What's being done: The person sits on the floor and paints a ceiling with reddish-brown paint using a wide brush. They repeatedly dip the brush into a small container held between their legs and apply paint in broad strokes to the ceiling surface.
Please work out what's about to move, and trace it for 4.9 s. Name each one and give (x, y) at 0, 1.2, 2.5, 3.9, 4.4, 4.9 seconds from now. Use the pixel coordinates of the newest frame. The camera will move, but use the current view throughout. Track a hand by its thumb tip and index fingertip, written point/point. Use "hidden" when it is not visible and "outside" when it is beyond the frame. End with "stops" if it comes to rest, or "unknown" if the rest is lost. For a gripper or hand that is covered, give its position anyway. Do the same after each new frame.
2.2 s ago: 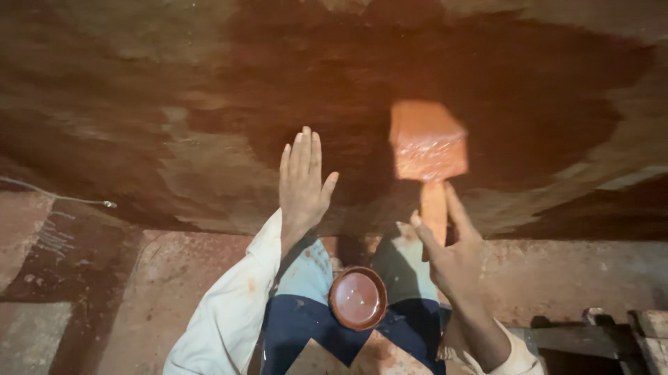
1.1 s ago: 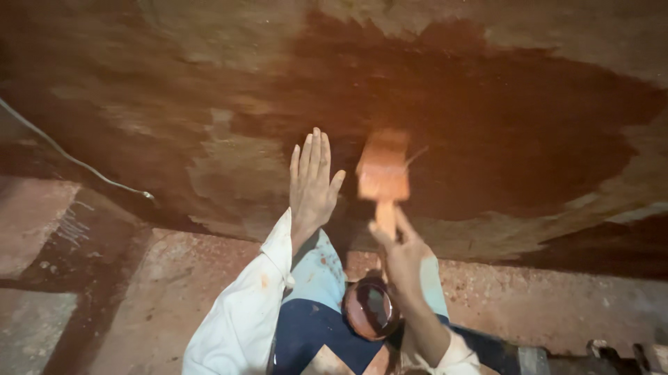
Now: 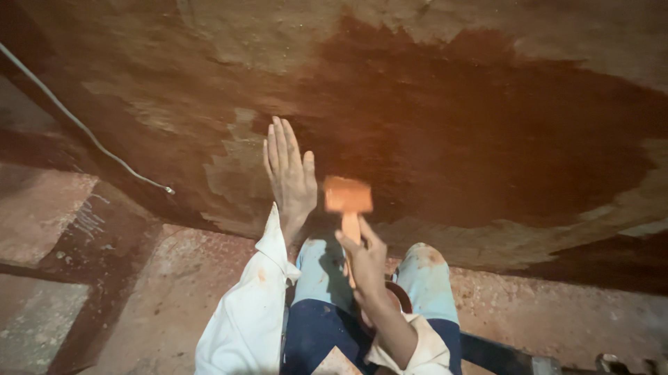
wide orange paint brush: (350, 208) (435, 135) (403, 239) (529, 234) (469, 208) (459, 220)
left hand: (308, 153)/(283, 121) (347, 171)/(332, 136) (356, 179)/(343, 143) (356, 181)/(341, 146) (355, 179)/(340, 144) (361, 183)/(344, 146)
right hand: (337, 233)/(351, 213) (411, 202)/(444, 166) (396, 275)/(400, 259) (499, 238)/(498, 225) (458, 237)/(443, 218) (447, 243)/(440, 228)

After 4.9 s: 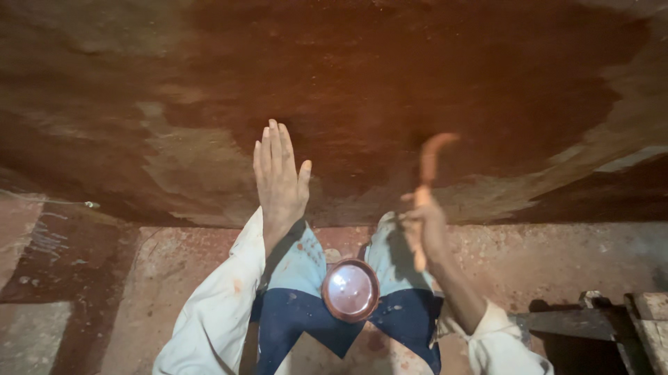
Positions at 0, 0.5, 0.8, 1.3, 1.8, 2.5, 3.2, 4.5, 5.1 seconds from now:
wide orange paint brush: (425, 185) (471, 177) (471, 179) (431, 177) (443, 171) (486, 196) (478, 186) (395, 177) (563, 177)
left hand: (310, 163)/(281, 126) (305, 160)/(277, 124) (307, 161)/(279, 124) (304, 161)/(276, 124) (303, 160)/(275, 123) (307, 162)/(281, 124) (301, 158)/(273, 122) (295, 160)/(266, 125) (303, 158)/(275, 122)
right hand: (414, 213)/(407, 197) (447, 204)/(441, 191) (446, 200)/(442, 184) (414, 209)/(408, 190) (424, 200)/(425, 187) (467, 195)/(465, 198) (454, 197)/(451, 192) (392, 207)/(386, 199) (531, 186)/(522, 178)

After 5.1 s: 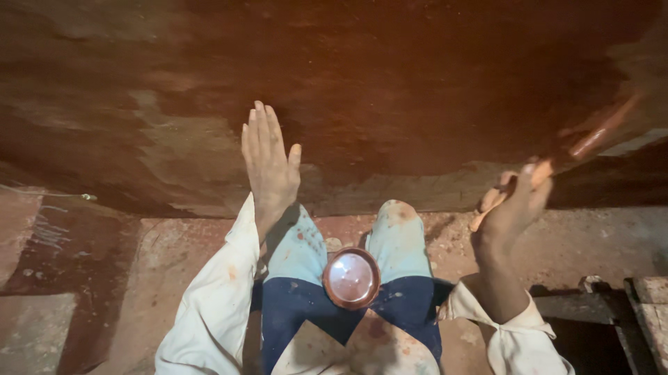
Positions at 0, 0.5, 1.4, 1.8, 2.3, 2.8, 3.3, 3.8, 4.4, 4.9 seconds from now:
wide orange paint brush: (569, 156) (436, 188) (378, 196) (406, 88) (345, 194) (455, 119) (378, 169) (529, 175) (399, 165) (456, 159)
right hand: (535, 167)/(526, 159) (438, 199)/(452, 202) (375, 209)/(390, 206) (392, 144)/(429, 110) (341, 211)/(357, 207) (439, 151)/(435, 159) (383, 182)/(368, 196) (519, 178)/(494, 185) (399, 180)/(380, 191) (452, 171)/(430, 179)

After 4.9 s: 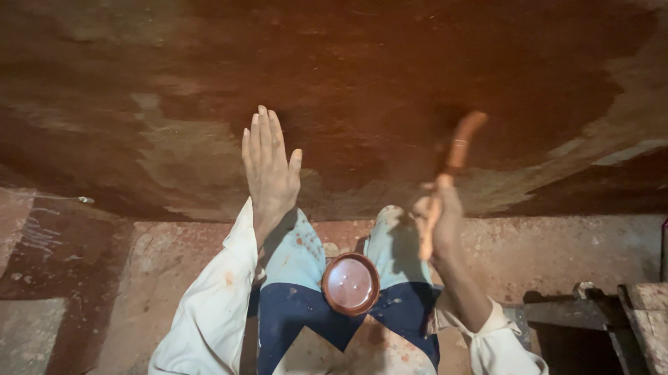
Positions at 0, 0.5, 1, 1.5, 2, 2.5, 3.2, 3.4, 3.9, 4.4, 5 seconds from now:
wide orange paint brush: (452, 170) (435, 170) (382, 187) (413, 248) (394, 293) (376, 280) (362, 273) (358, 280) (367, 281) (379, 280) (357, 270)
left hand: (299, 152)/(271, 112) (303, 153)/(277, 115) (305, 157)/(278, 120) (300, 151)/(296, 132) (339, 185)/(340, 172) (344, 188)/(342, 176) (344, 189)/(339, 181) (343, 188)/(336, 184) (339, 259)/(351, 255) (351, 251)/(350, 246) (336, 246)/(339, 237)
right hand: (448, 181)/(426, 189) (434, 185)/(414, 192) (386, 198)/(373, 211) (429, 273)/(428, 237) (423, 321)/(419, 278) (395, 287)/(388, 271) (381, 285)/(381, 279) (384, 316)/(378, 289) (410, 316)/(376, 271) (417, 302)/(418, 302) (382, 296)/(363, 270)

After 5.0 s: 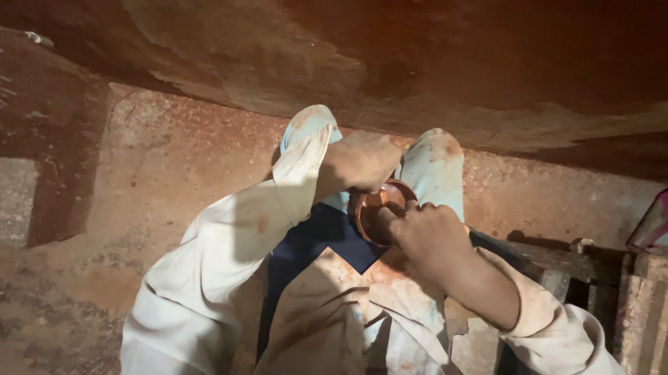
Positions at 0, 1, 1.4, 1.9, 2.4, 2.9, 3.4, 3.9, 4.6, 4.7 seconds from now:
wide orange paint brush: (389, 217) (389, 216) (402, 214) (409, 223) (416, 220) (407, 214) (408, 224) (416, 218) (406, 221) (409, 222)
left hand: (372, 186)/(375, 175) (368, 171)/(372, 166) (366, 163)/(364, 164) (370, 145)/(357, 150) (374, 150)/(361, 147) (375, 162)/(363, 146) stops
right hand: (415, 249)/(397, 218) (399, 246)/(396, 211) (418, 210)/(425, 196) (426, 205)/(417, 232) (454, 195)/(431, 209) (476, 197)/(438, 219) (485, 195)/(439, 193) (470, 219)/(438, 208) (481, 204)/(443, 181) (474, 225)/(448, 197)

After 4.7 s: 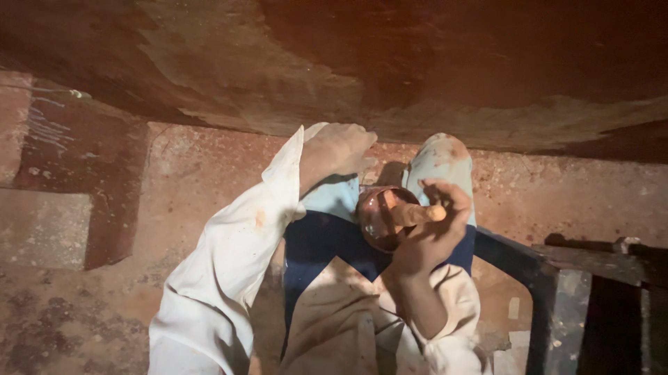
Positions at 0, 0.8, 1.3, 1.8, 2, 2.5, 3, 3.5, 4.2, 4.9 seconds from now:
wide orange paint brush: (405, 215) (409, 214) (408, 220) (411, 236) (411, 240) (410, 247) (418, 250) (445, 220) (466, 229) (484, 243)
right hand: (469, 213)/(442, 187) (471, 190)/(412, 207) (443, 211)/(437, 231) (460, 219)/(449, 245) (458, 219)/(449, 250) (444, 231)/(442, 261) (468, 220)/(463, 255) (540, 189)/(507, 228) (562, 219)/(518, 254) (615, 256)/(552, 275)

